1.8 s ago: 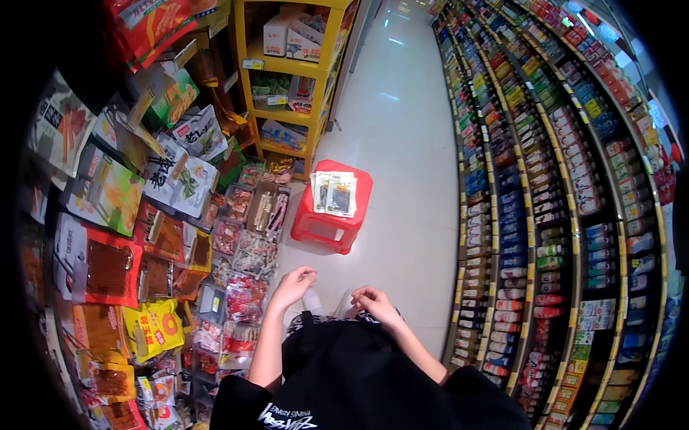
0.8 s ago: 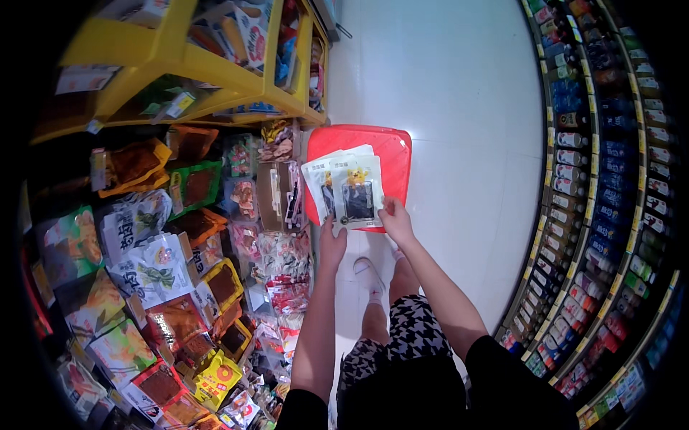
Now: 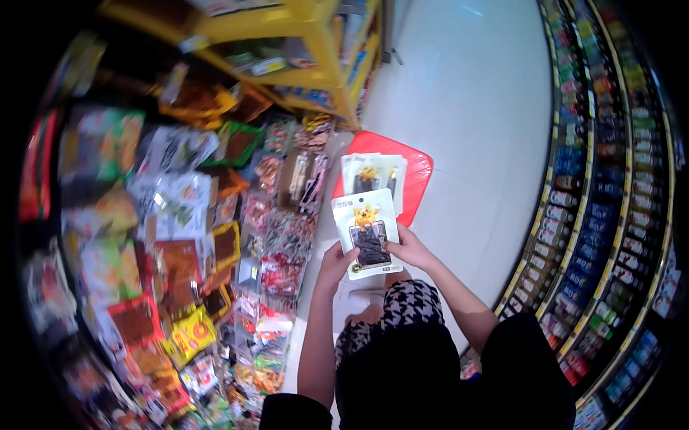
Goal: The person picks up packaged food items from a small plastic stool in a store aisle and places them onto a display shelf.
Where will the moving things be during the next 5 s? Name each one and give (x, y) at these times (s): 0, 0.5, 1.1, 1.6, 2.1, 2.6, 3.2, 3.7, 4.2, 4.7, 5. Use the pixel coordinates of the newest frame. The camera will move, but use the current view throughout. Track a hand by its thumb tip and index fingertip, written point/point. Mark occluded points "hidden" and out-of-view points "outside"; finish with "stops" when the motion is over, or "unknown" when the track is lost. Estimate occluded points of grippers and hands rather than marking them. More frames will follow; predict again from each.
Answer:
white snack packet with yellow cat: (367, 233) (257, 426) outside outside outside outside outside outside outside outside outside
left hand: (356, 250)/(355, 241) (279, 416)/(273, 404) outside outside outside outside outside outside outside outside outside
right hand: (386, 243)/(383, 223) (285, 403)/(270, 394) outside outside outside outside outside outside outside outside outside

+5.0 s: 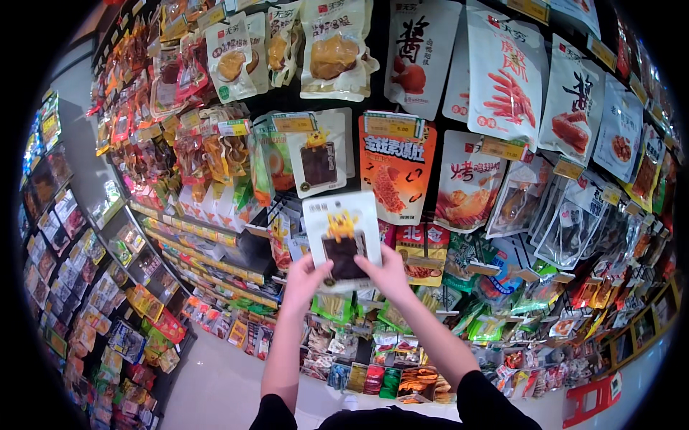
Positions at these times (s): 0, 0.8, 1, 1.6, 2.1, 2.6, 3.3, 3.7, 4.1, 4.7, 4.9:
white snack packet with yellow cat: (343, 241) (310, 170) (310, 169) (313, 162) (313, 169) (313, 168) (321, 155) (340, 145) hidden hidden hidden
left hand: (331, 265)/(332, 258) (300, 185)/(303, 179) (300, 185)/(302, 179) (298, 169)/(298, 165) (297, 176)/(289, 146) (300, 170)/(292, 142) (318, 165)/(306, 137) (347, 267)/(338, 245) outside outside outside
right hand: (358, 260)/(361, 249) (325, 184)/(329, 177) (325, 184)/(328, 177) (326, 169)/(330, 164) (326, 177)/(332, 171) (324, 176)/(329, 170) (329, 201)/(354, 179) (393, 371)/(396, 362) (447, 425)/(449, 422) outside outside

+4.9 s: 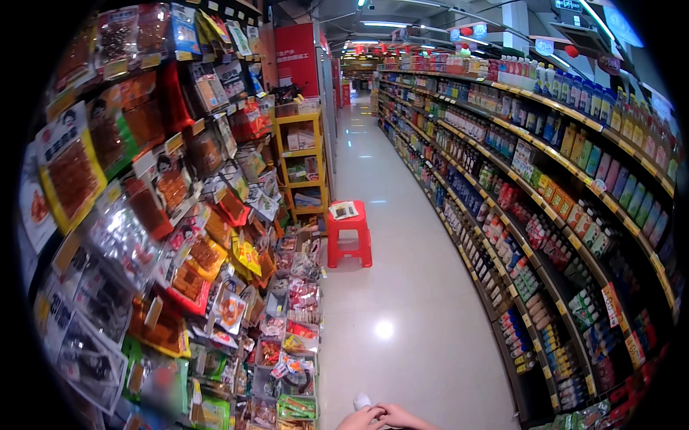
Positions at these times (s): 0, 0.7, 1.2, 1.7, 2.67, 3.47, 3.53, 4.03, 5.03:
white snack packet with yellow cat: (342, 211) (342, 211) (342, 211) (342, 211) (342, 211) (341, 209) (340, 207) (334, 196) (432, 264)
left hand: (384, 420)/(383, 412) (385, 322)/(384, 315) (403, 264)/(401, 263) (386, 223)/(385, 225) (348, 219)/(348, 220) (343, 219)/(340, 223) (343, 218)/(341, 222) (343, 209)/(341, 213) (435, 266)/(432, 271)
right hand: (375, 417)/(373, 413) (378, 323)/(375, 323) (399, 263)/(397, 265) (380, 228)/(378, 231) (361, 208)/(360, 210) (349, 213)/(351, 215) (348, 212)/(349, 214) (343, 203)/(340, 206) (416, 265)/(417, 270)

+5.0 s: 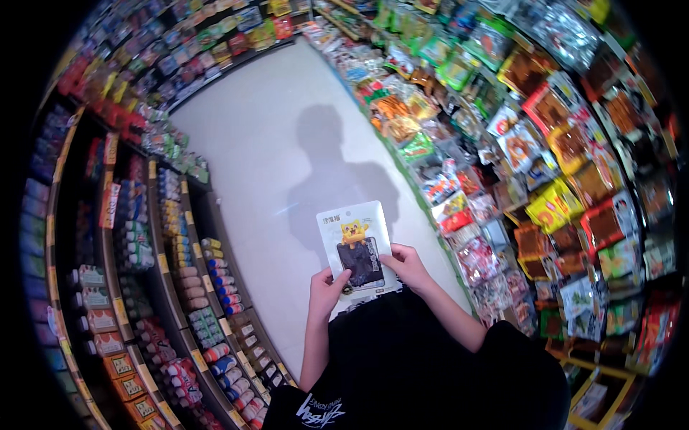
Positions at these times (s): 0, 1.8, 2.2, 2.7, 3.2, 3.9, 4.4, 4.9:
white snack packet with yellow cat: (356, 252) (243, 79) (253, 52) (304, 23) outside outside outside outside
left hand: (349, 272)/(351, 269) (232, 93)/(232, 95) (245, 64)/(245, 65) (293, 32)/(294, 33) (338, 3)/(339, 4) outside outside outside
right hand: (382, 257)/(376, 254) (256, 88)/(258, 88) (265, 59)/(266, 59) (311, 28)/(312, 29) (352, 3)/(355, 4) outside outside outside

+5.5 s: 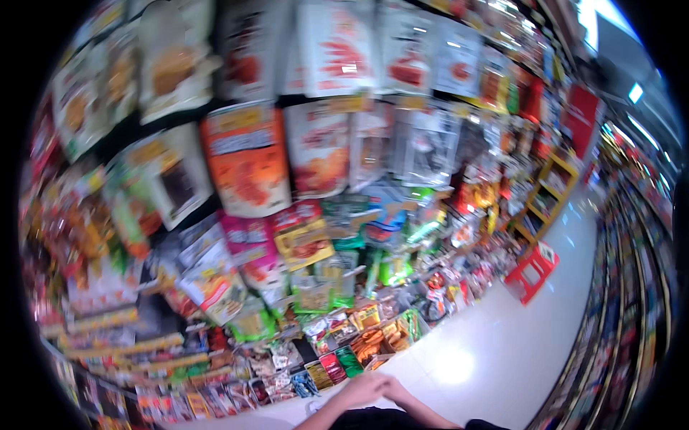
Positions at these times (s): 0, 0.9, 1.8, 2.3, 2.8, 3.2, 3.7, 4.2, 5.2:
left hand: (386, 385)/(390, 379) (484, 389)/(485, 383) (534, 318)/(533, 315) (561, 289)/(560, 288) (568, 276)/(566, 276) (567, 252)/(567, 250) (556, 247)/(554, 245) (545, 258)/(541, 258) (548, 260)/(545, 261)
right hand: (376, 384)/(372, 380) (476, 390)/(473, 388) (524, 320)/(521, 319) (553, 292)/(550, 292) (562, 280)/(559, 281) (563, 255)/(560, 256) (557, 249)/(554, 249) (555, 259)/(553, 260) (552, 260)/(553, 263)

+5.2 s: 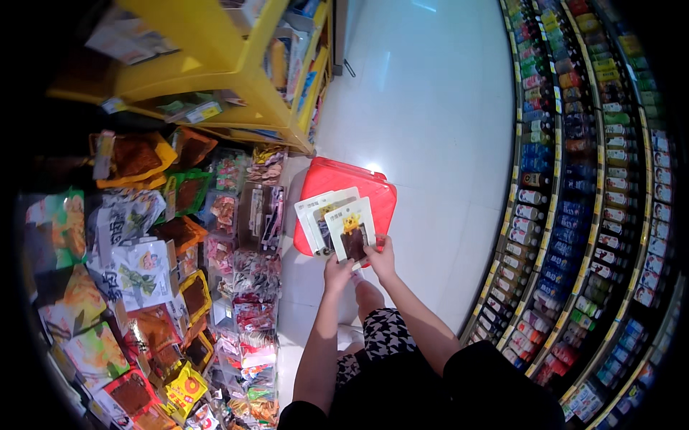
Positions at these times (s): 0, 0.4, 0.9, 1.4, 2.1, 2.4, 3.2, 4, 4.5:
white snack packet with yellow cat: (352, 233) (297, 307) outside outside outside outside outside outside outside
left hand: (352, 260)/(348, 254) (295, 322)/(292, 315) outside outside outside outside outside outside outside
right hand: (367, 246)/(378, 235) (321, 309)/(318, 301) outside outside outside outside outside outside outside

